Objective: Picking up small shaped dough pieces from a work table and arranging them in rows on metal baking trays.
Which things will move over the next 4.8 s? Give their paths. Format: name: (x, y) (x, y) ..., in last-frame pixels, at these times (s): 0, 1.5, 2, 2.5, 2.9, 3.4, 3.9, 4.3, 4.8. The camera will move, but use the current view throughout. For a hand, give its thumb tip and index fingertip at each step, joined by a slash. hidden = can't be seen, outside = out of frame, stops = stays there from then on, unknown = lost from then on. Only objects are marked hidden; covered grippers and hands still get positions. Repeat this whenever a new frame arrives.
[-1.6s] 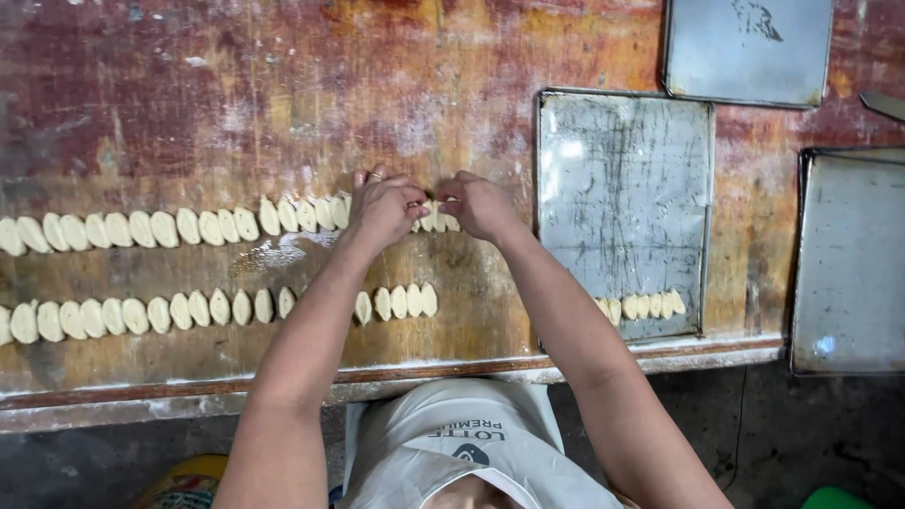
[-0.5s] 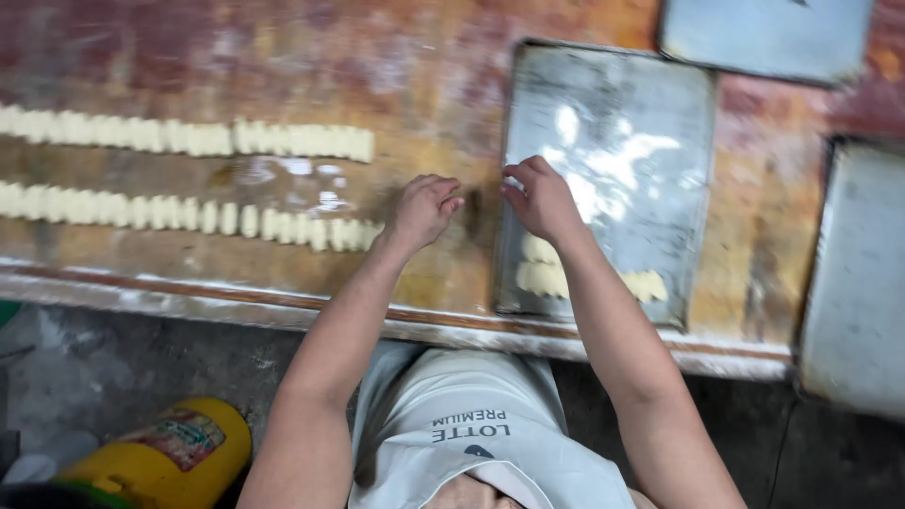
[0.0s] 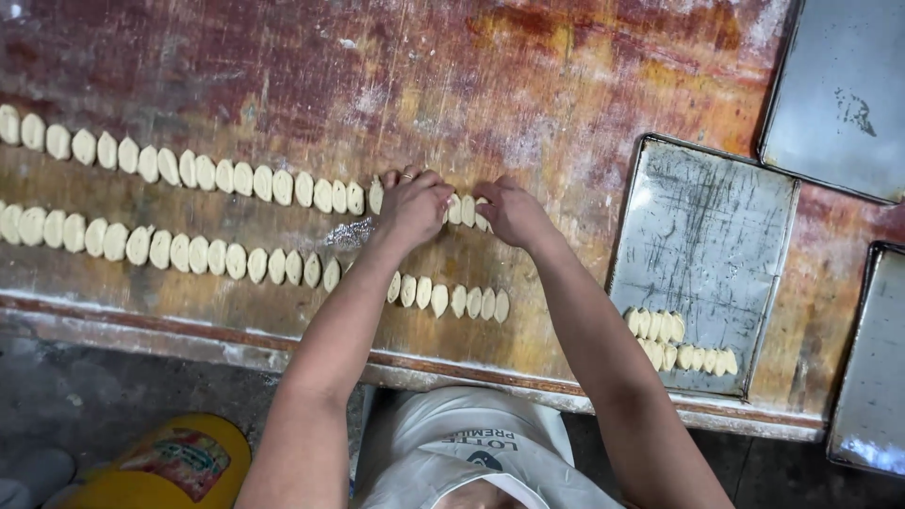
scratched metal baking tray: (699, 266) (693, 270) (617, 248) stops
bunch of oval dough pieces: (464, 211) (633, 326) stops
bunch of oval dough pieces: (472, 301) (472, 301) (472, 301) (465, 303) (458, 305) (579, 282) (567, 287) stops
left hand: (444, 210)/(446, 209) (614, 275)/(615, 258) (540, 269)/(529, 243) (435, 294)/(438, 283) (446, 292)/(445, 283) (554, 269)/(554, 266) (504, 246)/(500, 240) (350, 202)/(355, 188) (363, 202)/(364, 195)
right hand: (477, 209)/(474, 197) (746, 303)/(763, 286) (675, 282)/(701, 267) (482, 300)/(481, 280) (466, 300)/(469, 287) (575, 270)/(577, 264) (547, 250)/(544, 221) (399, 206)/(399, 187) (384, 204)/(385, 193)

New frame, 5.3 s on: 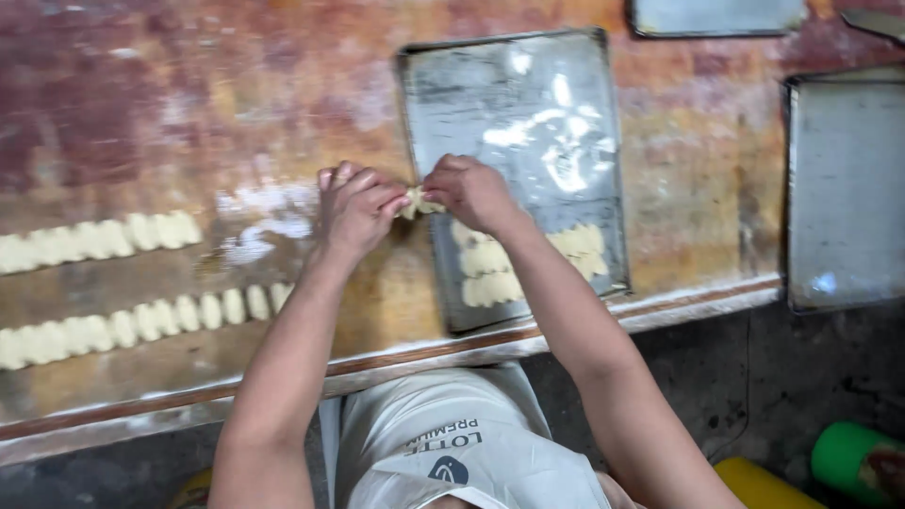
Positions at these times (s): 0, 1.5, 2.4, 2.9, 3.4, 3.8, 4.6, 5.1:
scratched metal baking tray: (515, 178) (515, 178) (515, 178) (515, 178) (474, 178) (377, 193) (370, 198) (370, 198)
bunch of oval dough pieces: (417, 201) (418, 244) stops
bunch of oval dough pieces: (254, 303) (283, 297) (432, 220) (314, 226) stops
bunch of oval dough pieces: (153, 232) (153, 232) (153, 232) (153, 232) (153, 232) (153, 232) (141, 237) (237, 216)
left hand: (408, 198)/(405, 195) (267, 292)/(270, 280) (426, 214)/(418, 210) (444, 197)/(438, 180) (385, 223)/(381, 196) (272, 232)/(268, 205) (142, 236)/(145, 232) (220, 214)/(226, 213)
right hand: (421, 195)/(424, 189) (303, 296)/(299, 278) (438, 211)/(436, 203) (496, 186)/(483, 172) (449, 193)/(443, 168) (341, 202)/(334, 163) (152, 234)/(157, 219) (260, 211)/(267, 206)

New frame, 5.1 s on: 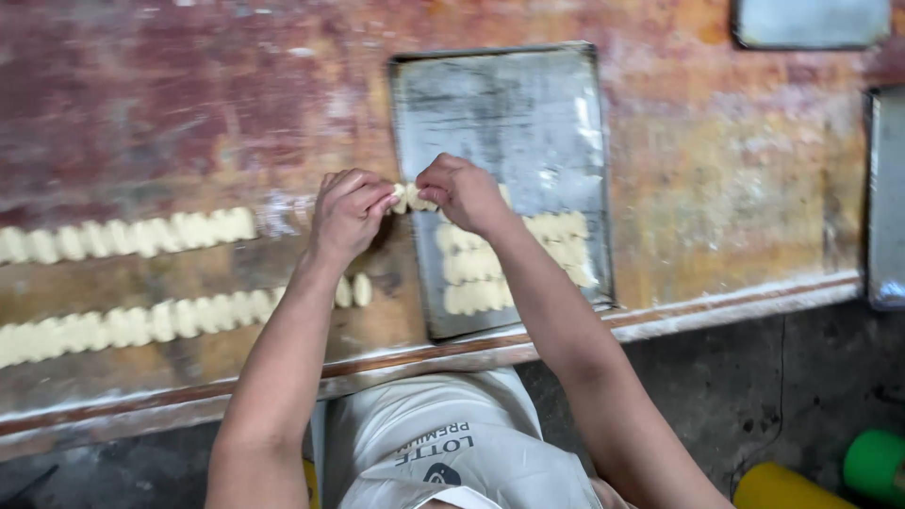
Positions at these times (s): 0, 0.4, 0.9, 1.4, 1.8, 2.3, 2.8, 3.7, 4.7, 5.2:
bunch of oval dough pieces: (410, 197) (531, 199) (454, 224) stops
bunch of oval dough pieces: (344, 291) (344, 291) (344, 291) (327, 288) (333, 288) (415, 202) (352, 201) stops
bunch of oval dough pieces: (209, 228) (209, 228) (209, 228) (209, 228) (209, 228) (209, 228) (209, 228) (232, 227) (339, 201) (442, 197)
left hand: (392, 195)/(395, 194) (526, 193)/(523, 190) (446, 212)/(440, 201) (303, 290)/(300, 287) (305, 287)/(306, 287) (400, 201)/(401, 200) (425, 178)/(426, 158) (195, 221)/(188, 200) (314, 190)/(314, 187) (426, 185)/(431, 176)
right hand: (416, 194)/(420, 190) (555, 186)/(553, 186) (472, 212)/(464, 197) (341, 288)/(336, 266) (328, 286)/(329, 276) (420, 196)/(419, 191) (467, 169)/(460, 158) (258, 213)/(256, 186) (335, 193)/(336, 188) (460, 182)/(453, 175)

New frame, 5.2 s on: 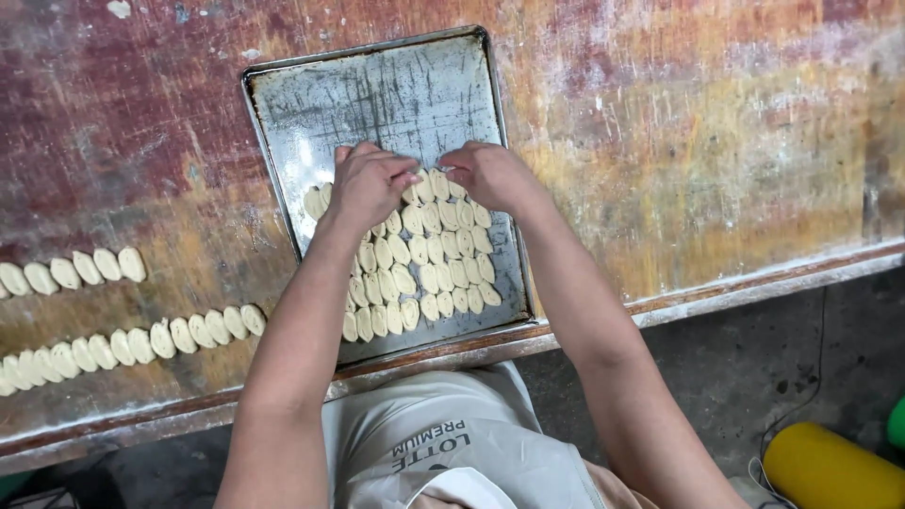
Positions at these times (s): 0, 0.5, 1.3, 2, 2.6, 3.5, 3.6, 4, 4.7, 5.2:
scratched metal baking tray: (392, 194) (388, 203) (397, 201) (397, 201) (382, 200) (300, 225) stops
bunch of oval dough pieces: (434, 187) (341, 213) stops
bunch of oval dough pieces: (216, 328) (216, 328) (214, 329) (338, 167) (225, 196) stops
bunch of oval dough pieces: (85, 269) (85, 269) (85, 269) (85, 269) (85, 269) (92, 271) (88, 274) (68, 273) (203, 203) (330, 178)
left hand: (411, 180)/(416, 169) (300, 234)/(285, 198) (210, 318)/(209, 320) (323, 163)/(326, 157) (288, 238)/(273, 185) (87, 270)/(89, 254) (88, 276)/(86, 262) (72, 269)/(74, 269) (211, 205)/(212, 204) (325, 171)/(327, 167)
right hand: (445, 176)/(439, 167) (342, 223)/(337, 198) (229, 316)/(236, 308) (341, 155)/(349, 154) (337, 159)/(334, 135) (139, 262)/(140, 247) (131, 264)/(133, 241) (112, 258)/(115, 251) (230, 198)/(237, 192) (341, 165)/(346, 163)

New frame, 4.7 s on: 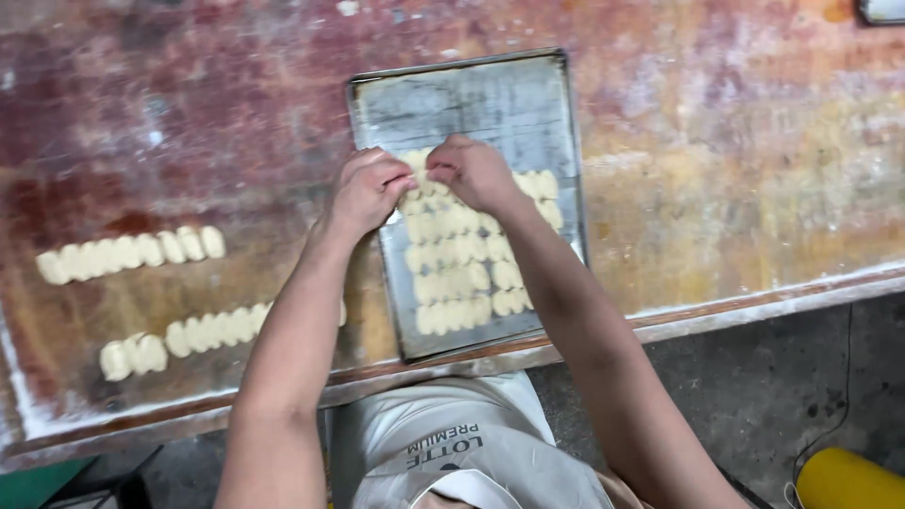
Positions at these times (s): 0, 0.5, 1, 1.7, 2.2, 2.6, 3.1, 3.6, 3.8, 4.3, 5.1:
bunch of oval dough pieces: (421, 173) (511, 160) (508, 168) stops
bunch of oval dough pieces: (301, 315) (301, 315) (301, 315) (297, 316) (377, 208) (418, 137) (410, 146) stops
bunch of oval dough pieces: (171, 247) (171, 247) (171, 247) (171, 247) (171, 247) (171, 247) (171, 247) (186, 247) (187, 249) (185, 246) (505, 141)
left hand: (417, 177)/(414, 177) (494, 157)/(493, 154) (322, 255)/(318, 243) (302, 306)/(295, 303) (369, 201)/(368, 198) (402, 140)/(406, 130) (368, 160)/(359, 137) (161, 244)/(161, 235) (173, 242)/(173, 238) (175, 243)/(173, 246) (491, 139)/(484, 140)
right hand: (425, 174)/(428, 169) (514, 151)/(513, 150) (367, 268)/(359, 251) (308, 310)/(309, 298) (386, 197)/(388, 192) (424, 132)/(424, 127) (414, 126)/(412, 102) (209, 244)/(198, 223) (192, 248)/(189, 232) (195, 240)/(202, 236) (511, 128)/(515, 129)

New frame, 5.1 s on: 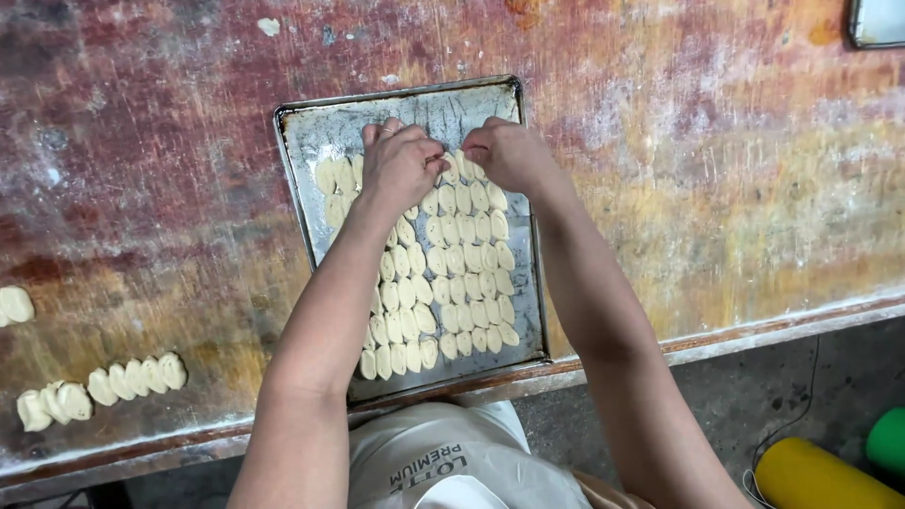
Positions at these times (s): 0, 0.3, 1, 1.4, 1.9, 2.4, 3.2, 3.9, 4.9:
bunch of oval dough pieces: (11, 305) (11, 305) (9, 300) outside (146, 342) (213, 370) (218, 366) (358, 141) (264, 206)
left hand: (444, 163)/(437, 164) (422, 179)/(417, 156) outside (2, 297)/(9, 292) (171, 325)/(168, 317) (197, 351)/(202, 335) (228, 338)/(229, 331) (363, 144)/(356, 130) (121, 377)/(119, 371)
right hand: (465, 154)/(469, 154) (475, 151)/(475, 131) (43, 291)/(31, 267) (15, 294)/(13, 282) (168, 318)/(177, 314) (234, 341)/(242, 336) (248, 328)/(252, 322) (375, 135)/(379, 129) (163, 367)/(160, 346)

